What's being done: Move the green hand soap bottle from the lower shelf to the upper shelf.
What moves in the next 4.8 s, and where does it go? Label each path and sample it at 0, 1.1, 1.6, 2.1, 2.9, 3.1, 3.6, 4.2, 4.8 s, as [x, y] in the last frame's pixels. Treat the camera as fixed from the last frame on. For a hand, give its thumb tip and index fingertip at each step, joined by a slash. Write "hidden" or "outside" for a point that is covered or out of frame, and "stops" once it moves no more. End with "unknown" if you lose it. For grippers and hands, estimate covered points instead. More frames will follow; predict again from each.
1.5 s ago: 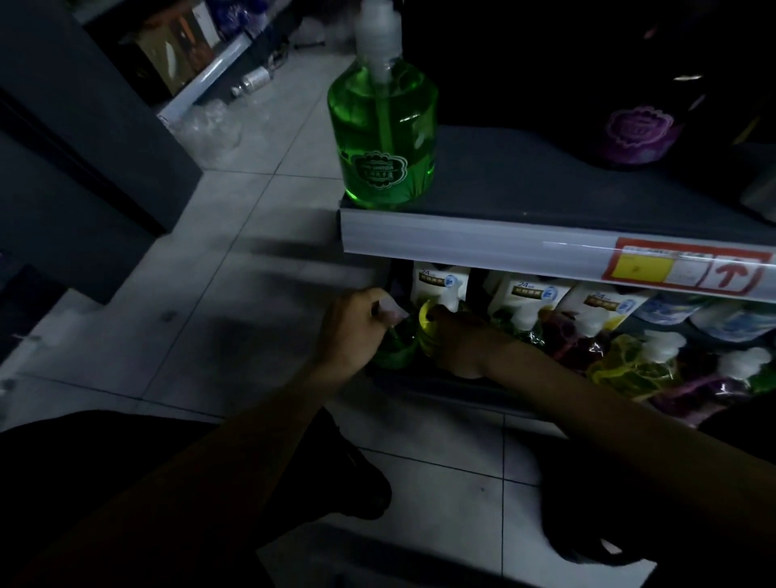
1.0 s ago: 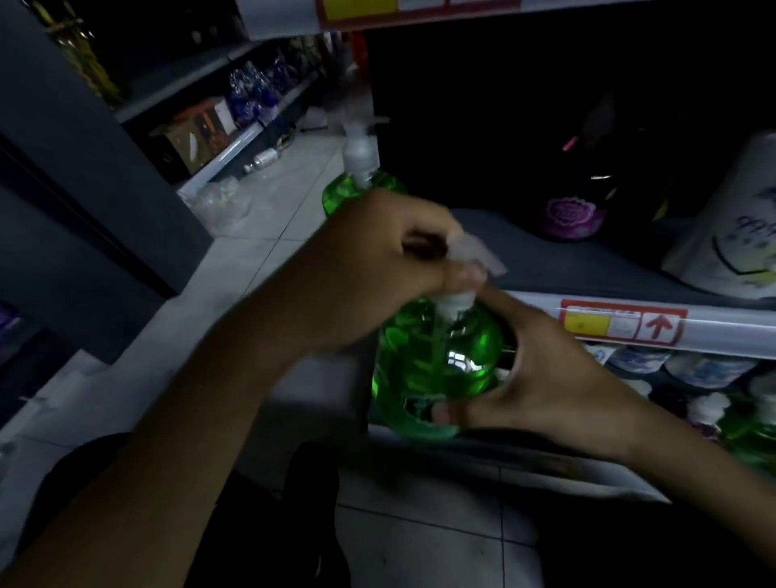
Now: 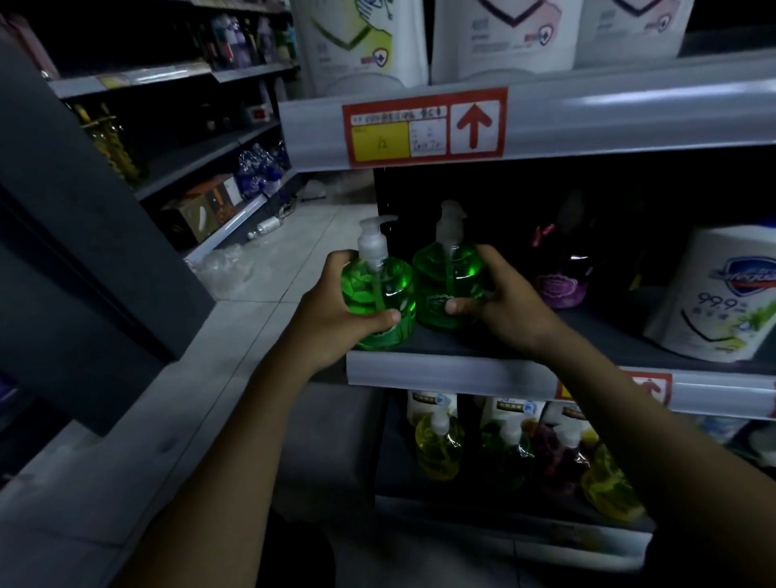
green hand soap pump bottle: [449, 281] [408, 261] stops
green hand soap pump bottle: [507, 456] [507, 456] [513, 468] [513, 465] [495, 511] [500, 475] [489, 302] [494, 299] [465, 263]
left hand: [402, 314]/[371, 257] [404, 343]/[380, 284] [481, 472]/[489, 481] [486, 459]/[506, 431] [489, 555]/[499, 504] [518, 531]/[506, 454] [527, 320]/[478, 258] [449, 298]/[465, 275] [408, 305]/[364, 249]
right hand: [444, 307]/[454, 252] [458, 310]/[450, 253] [534, 475]/[520, 456] [515, 476]/[520, 432] [473, 471]/[497, 458] [478, 438]/[519, 435] [514, 349]/[503, 252] [489, 328]/[527, 251] [453, 287]/[482, 261]

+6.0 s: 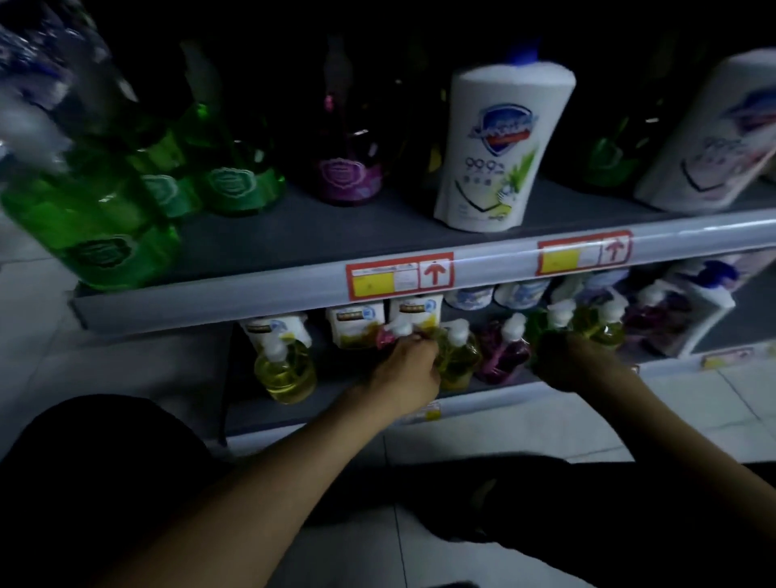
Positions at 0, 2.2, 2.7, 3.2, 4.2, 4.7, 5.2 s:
white Safeguard bottle with green label: [501, 148] hidden hidden outside outside stops

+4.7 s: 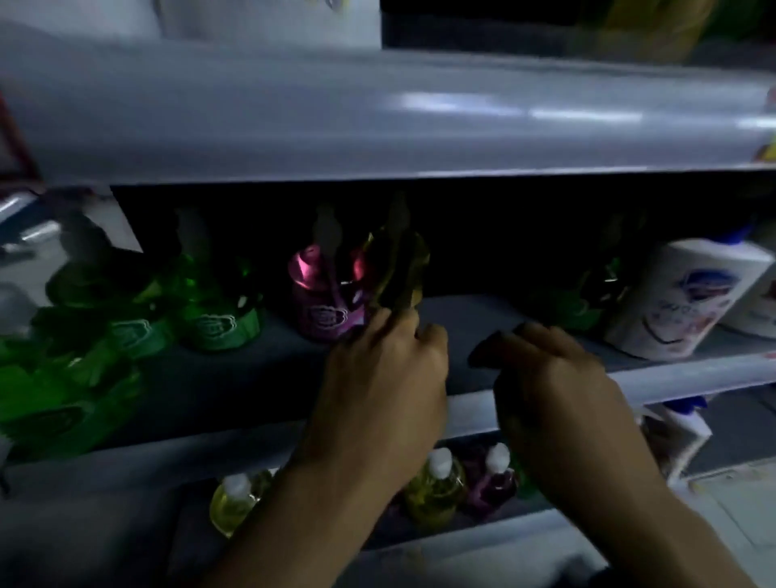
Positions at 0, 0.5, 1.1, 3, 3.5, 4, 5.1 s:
green hand soap pump bottle: outside outside [751, 0] hidden [221, 351] [217, 358] [189, 366]
left hand: [403, 393]/[415, 373] [522, 327]/[539, 339] outside unknown
right hand: [505, 379]/[473, 360] [671, 270]/[622, 282] outside unknown

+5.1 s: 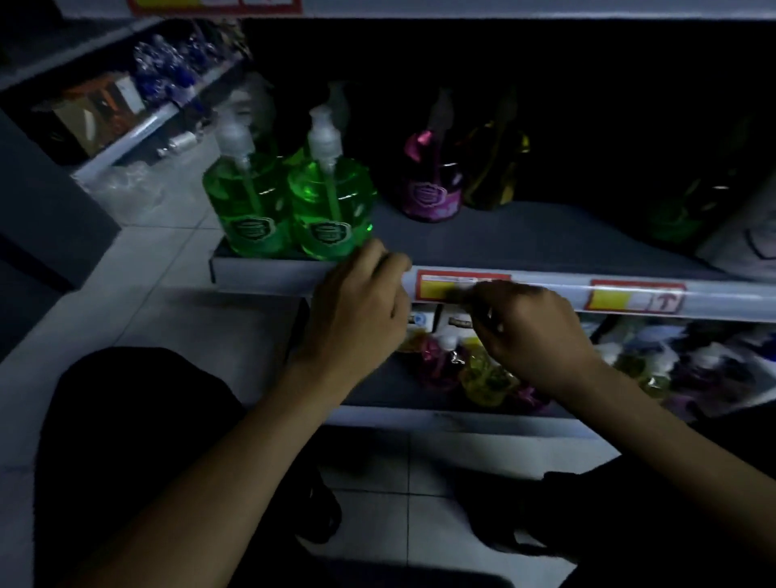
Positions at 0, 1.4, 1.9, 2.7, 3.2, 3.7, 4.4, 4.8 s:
green hand soap pump bottle: hidden [593, 374] [598, 383] [445, 207] [429, 202] [432, 204] [454, 202] [455, 202]
pink hand soap pump bottle: [432, 176] [432, 176] [432, 176] [432, 176] hidden hidden [559, 202] [568, 207]
yellow hand soap pump bottle: [496, 164] [496, 164] [496, 164] [496, 164] hidden hidden [638, 173] [637, 165]
left hand: [391, 281]/[397, 271] [552, 379]/[571, 339] [574, 418]/[594, 363] [487, 247]/[430, 145] [465, 228]/[406, 147] [471, 230]/[408, 149] [492, 223]/[434, 148] [488, 223]/[437, 146]
right hand: [477, 315]/[469, 310] [601, 367]/[624, 358] [610, 344]/[641, 337] [446, 141]/[462, 149] [441, 126]/[448, 148] [441, 146]/[459, 164] [592, 134]/[592, 169] [636, 133]/[646, 112]

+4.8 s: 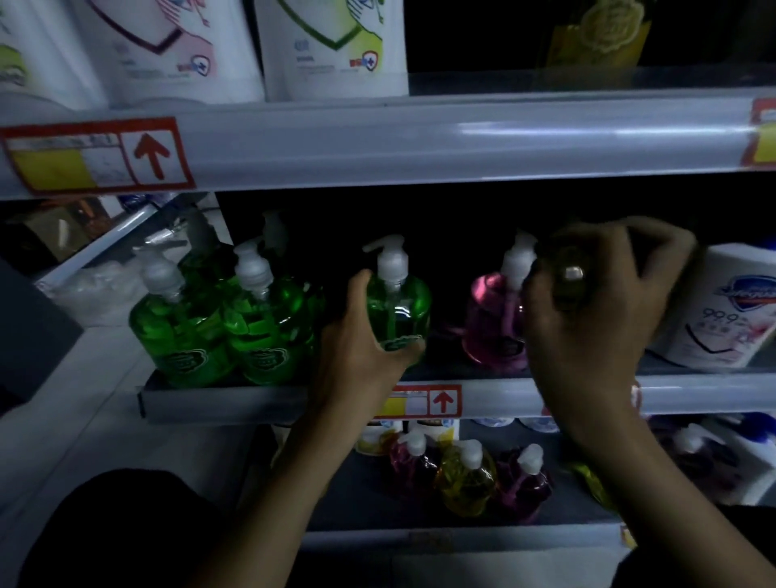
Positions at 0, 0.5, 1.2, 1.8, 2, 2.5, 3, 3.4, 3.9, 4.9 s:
green hand soap pump bottle: [395, 315] [365, 305] [358, 273] stops
green hand soap pump bottle: [623, 299] [623, 299] [623, 299] [642, 297] [635, 287] [602, 316] [589, 323] [576, 320] [568, 305] [358, 326]
pink hand soap pump bottle: [501, 321] [501, 321] [501, 321] [524, 315] [513, 305] [510, 299] [498, 295] stops
left hand: [428, 337]/[370, 266] [278, 327]/[270, 279] [289, 331]/[287, 294] [529, 352]/[558, 302] [486, 358]/[543, 304] [485, 346]/[540, 295] [557, 335]/[567, 275] [568, 346]/[550, 306] [549, 327]/[522, 278] [269, 316]/[265, 296]
right hand: [543, 261]/[549, 242] [388, 333]/[365, 262] [373, 312]/[359, 263] [616, 318]/[625, 282] [610, 286]/[627, 258] [628, 295]/[603, 261] [628, 287]/[610, 287] [602, 365]/[596, 310] [591, 346]/[593, 278] [370, 350]/[384, 271]

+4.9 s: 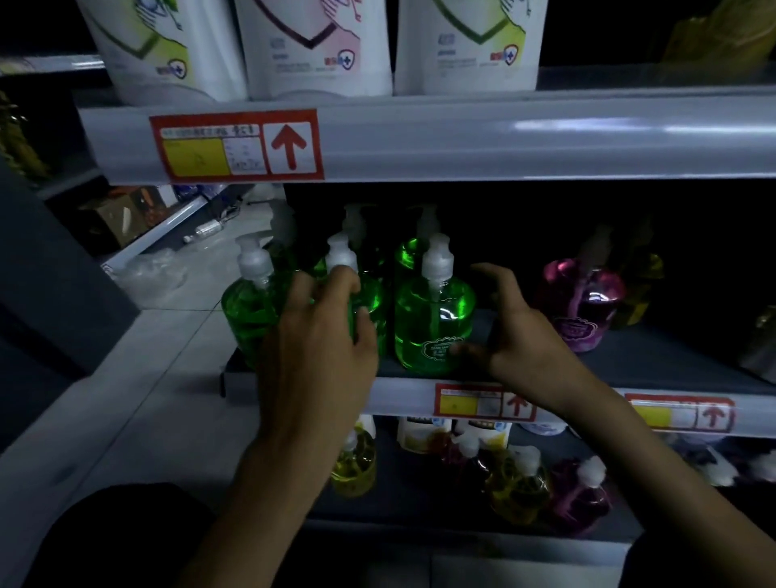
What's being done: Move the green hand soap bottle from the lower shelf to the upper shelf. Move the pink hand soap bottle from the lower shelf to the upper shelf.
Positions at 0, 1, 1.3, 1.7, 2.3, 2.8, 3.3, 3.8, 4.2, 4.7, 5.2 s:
pink hand soap pump bottle: [580, 303] [580, 303] [581, 306] [537, 313] [510, 321] [509, 289] [494, 288] stops
left hand: [362, 307]/[359, 288] [555, 332]/[546, 276] [559, 327]/[553, 262] [515, 337]/[507, 269] [515, 351]/[492, 282] [508, 326]/[494, 256] [516, 411]/[514, 437] [599, 341]/[615, 340] [702, 316]/[735, 311] outside/[761, 270] outside
right hand: [449, 347]/[466, 269] [612, 323]/[627, 285] [583, 328]/[611, 281] [542, 330]/[565, 277] [519, 344]/[533, 283] [519, 309]/[533, 287] [569, 365]/[549, 345] [710, 300]/[675, 275] outside outside outside

